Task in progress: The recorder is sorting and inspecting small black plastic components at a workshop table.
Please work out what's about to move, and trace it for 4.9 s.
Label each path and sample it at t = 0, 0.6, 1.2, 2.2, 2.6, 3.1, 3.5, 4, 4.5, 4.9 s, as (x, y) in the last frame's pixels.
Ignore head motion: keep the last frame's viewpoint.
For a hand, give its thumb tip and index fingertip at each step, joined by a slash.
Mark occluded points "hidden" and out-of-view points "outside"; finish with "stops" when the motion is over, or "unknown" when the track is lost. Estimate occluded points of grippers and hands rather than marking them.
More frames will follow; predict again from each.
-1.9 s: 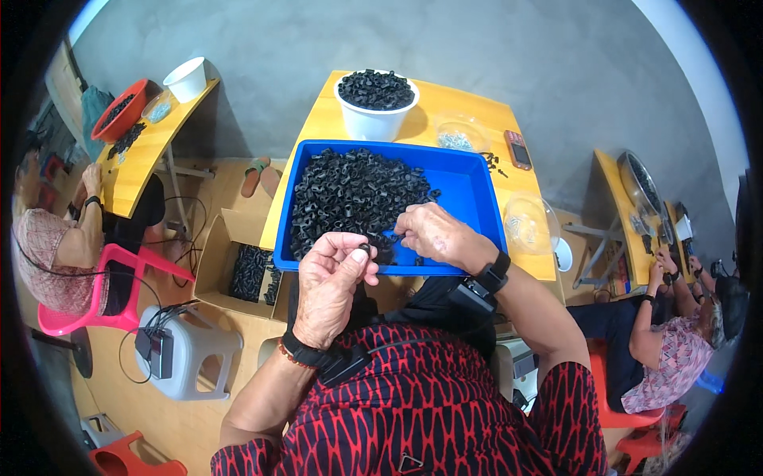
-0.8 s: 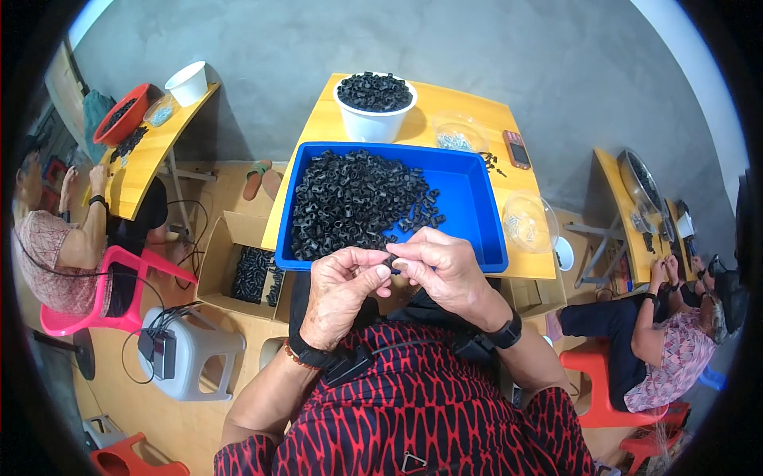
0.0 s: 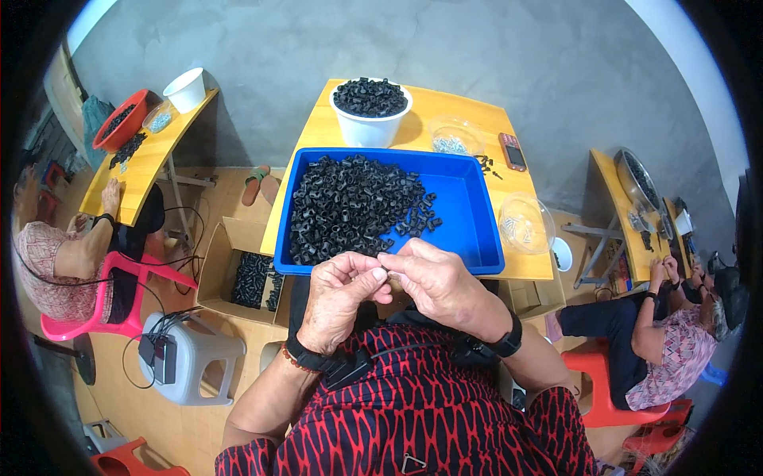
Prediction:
small black plastic clip: hidden hidden hidden hidden hidden (413, 233) (377, 265) (369, 264) stops
left hand: (380, 272)/(381, 265) (384, 272)/(384, 270) (387, 281)/(387, 279) (282, 235)/(287, 235) (215, 244)/(217, 244) (245, 229)/(227, 214) (376, 269)/(367, 263) (361, 264)/(365, 254) stops
right hand: (399, 277)/(384, 255) (384, 293)/(392, 272) (388, 293)/(388, 254) (406, 243)/(410, 220) (435, 232)/(431, 224) (422, 240)/(421, 231) (392, 274)/(397, 266) (520, 217)/(517, 213) (518, 227)/(516, 224) (517, 228)/(515, 223)

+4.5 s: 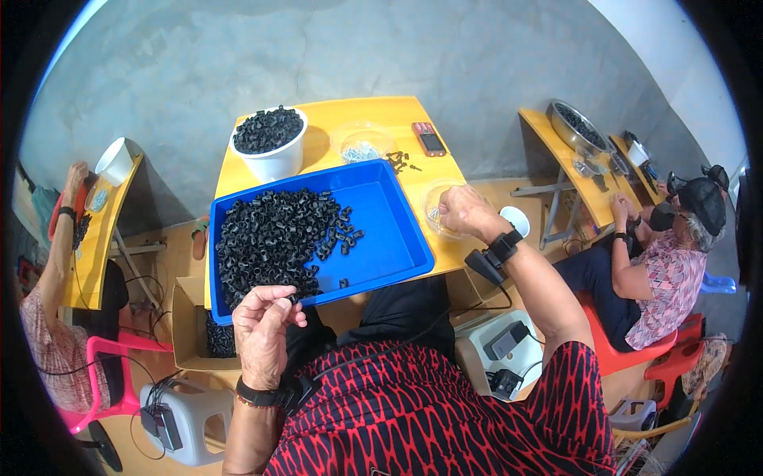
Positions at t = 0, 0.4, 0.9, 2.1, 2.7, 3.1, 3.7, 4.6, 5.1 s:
small black plastic clip: (292, 299) (292, 299) (296, 299) (306, 296) (305, 299) (305, 302) (257, 283) (277, 284) (295, 290)
tiny metal spring: hidden hidden (417, 217) (311, 292) (307, 299) hidden hidden hidden hidden
small black plastic clip: hidden hidden hidden hidden hidden hidden (330, 239) (308, 257) (299, 287)
left hand: (283, 299)/(288, 290) (284, 299)/(288, 291) (288, 300)/(291, 293) (297, 301)/(299, 291) (298, 303)/(300, 296) (301, 304)/(301, 297) (254, 287)/(256, 275) (272, 289)/(275, 274) (292, 296)/(292, 286)
right hand: (449, 213)/(447, 210) (448, 214)/(445, 209) (426, 215)/(418, 207) (317, 291)/(309, 285) (321, 296)/(307, 287) (322, 304)/(310, 299) (341, 241)/(333, 234) (315, 257)/(310, 254) (307, 287)/(299, 283)

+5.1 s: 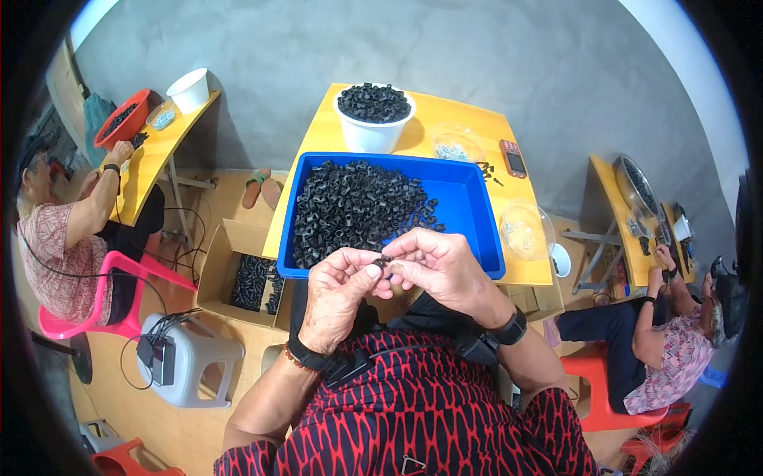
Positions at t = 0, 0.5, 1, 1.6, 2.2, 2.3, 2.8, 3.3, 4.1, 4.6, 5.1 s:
small black plastic clip: hidden hidden hidden hidden hidden hidden hidden hidden (426, 237) (412, 238) (368, 268)
left hand: (375, 268)/(376, 258) (378, 270)/(381, 260) (381, 271)/(380, 261) (379, 273)/(380, 263) (371, 266)/(378, 266) (369, 263)/(376, 265) (375, 265)/(380, 266) (377, 273)/(379, 275) (214, 240)/(215, 240) (285, 230)/(292, 221) (361, 265)/(362, 272)
right hand: (395, 263)/(387, 257) (400, 261)/(392, 254) (396, 265)/(389, 258) (394, 262)/(389, 257) (394, 270)/(380, 254) (394, 275)/(384, 238) (380, 287)/(394, 269) (380, 287)/(380, 256) (437, 233)/(432, 231) (419, 247)/(420, 239) (382, 283)/(384, 272)

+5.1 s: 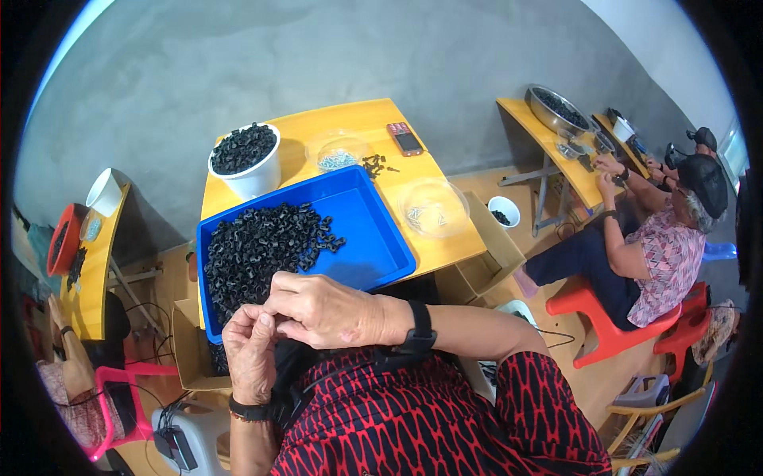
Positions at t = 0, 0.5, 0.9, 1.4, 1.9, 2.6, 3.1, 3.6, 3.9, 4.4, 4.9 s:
small black plastic clip: (269, 313) (260, 303) (263, 304) (279, 309) (287, 309) (286, 310) (288, 309) (288, 308) (292, 310) (301, 312) (307, 316)
tiny metal spring: hidden hidden hidden (378, 239) (315, 277) (322, 282) (326, 275) (321, 281) (318, 285) (313, 292) (308, 314)
left hand: (263, 313)/(271, 317) (256, 305)/(258, 301) (257, 307)/(258, 303) (275, 312)/(275, 306) (284, 313)/(284, 304) stops
right hand: (286, 322)/(283, 313) (434, 209)/(430, 208) (432, 209)/(429, 208) (379, 237)/(381, 233) (321, 284)/(322, 272) (328, 289)/(317, 269) (330, 283)/(321, 270) (337, 272)/(322, 264) (336, 272)/(322, 263) (325, 294)/(312, 283) (320, 310)/(301, 303)

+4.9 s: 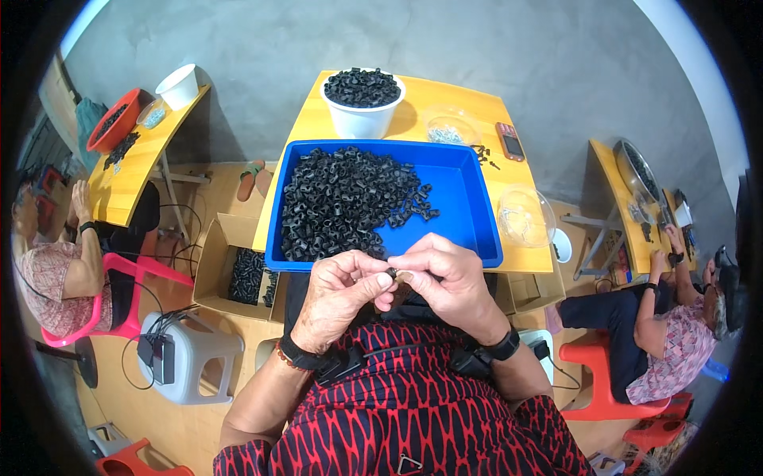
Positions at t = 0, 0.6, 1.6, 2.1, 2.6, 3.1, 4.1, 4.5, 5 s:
small black plastic clip: (391, 274) (388, 271) (392, 277) (391, 278) (388, 273) (328, 234) (332, 235) (378, 261) (384, 266)
small black plastic clip: hidden hidden hidden hidden hidden hidden (396, 212) (388, 264) (392, 258)
left hand: (385, 276)/(387, 271) (380, 273)/(383, 266) (385, 279)/(388, 276) (384, 277)/(386, 272) (379, 273)/(383, 267) (317, 237)/(322, 233) (325, 237)/(330, 234) (369, 263)/(372, 257) (374, 268)/(379, 261)
right hand: (407, 272)/(395, 259) (403, 274)/(397, 261) (403, 279)/(390, 263) (404, 279)/(394, 268) (402, 278)/(400, 267) (413, 215)/(404, 205) (403, 209)/(404, 205) (399, 260)/(391, 250) (400, 263)/(396, 250)

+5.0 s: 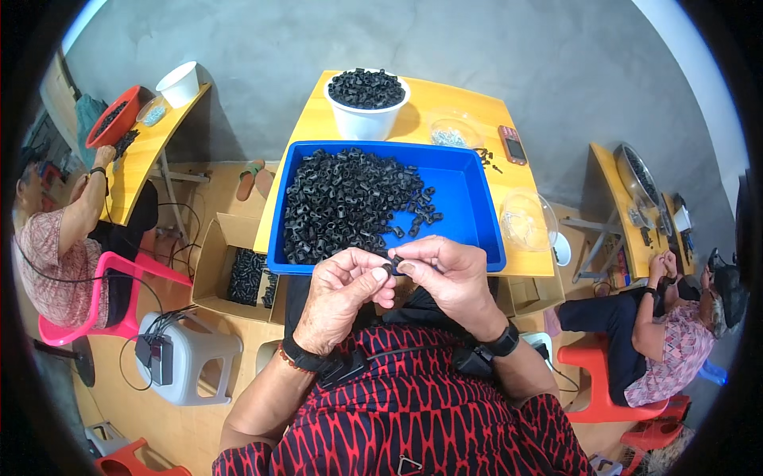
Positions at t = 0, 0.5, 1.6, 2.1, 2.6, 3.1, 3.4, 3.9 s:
small black plastic clip: (389, 269) (387, 268) (388, 271) (388, 273) (386, 268) (369, 258) (373, 258) (382, 262)
small black plastic clip: (397, 261) (391, 267) (391, 273) (391, 274) (388, 269) (372, 259) (376, 258) (386, 263)
left hand: (379, 271)/(384, 263) (380, 271)/(383, 264) (377, 268)/(380, 271) (379, 272)/(383, 277) (378, 270)/(381, 275) (364, 262)/(367, 266) (367, 262)/(372, 255) (376, 268)/(379, 256)
right hand: (405, 266)/(401, 252) (401, 268)/(398, 259) (384, 294)/(383, 258) (386, 291)/(388, 256) (385, 287)/(385, 248) (372, 277)/(370, 241) (374, 280)/(370, 241) (389, 258)/(381, 249)

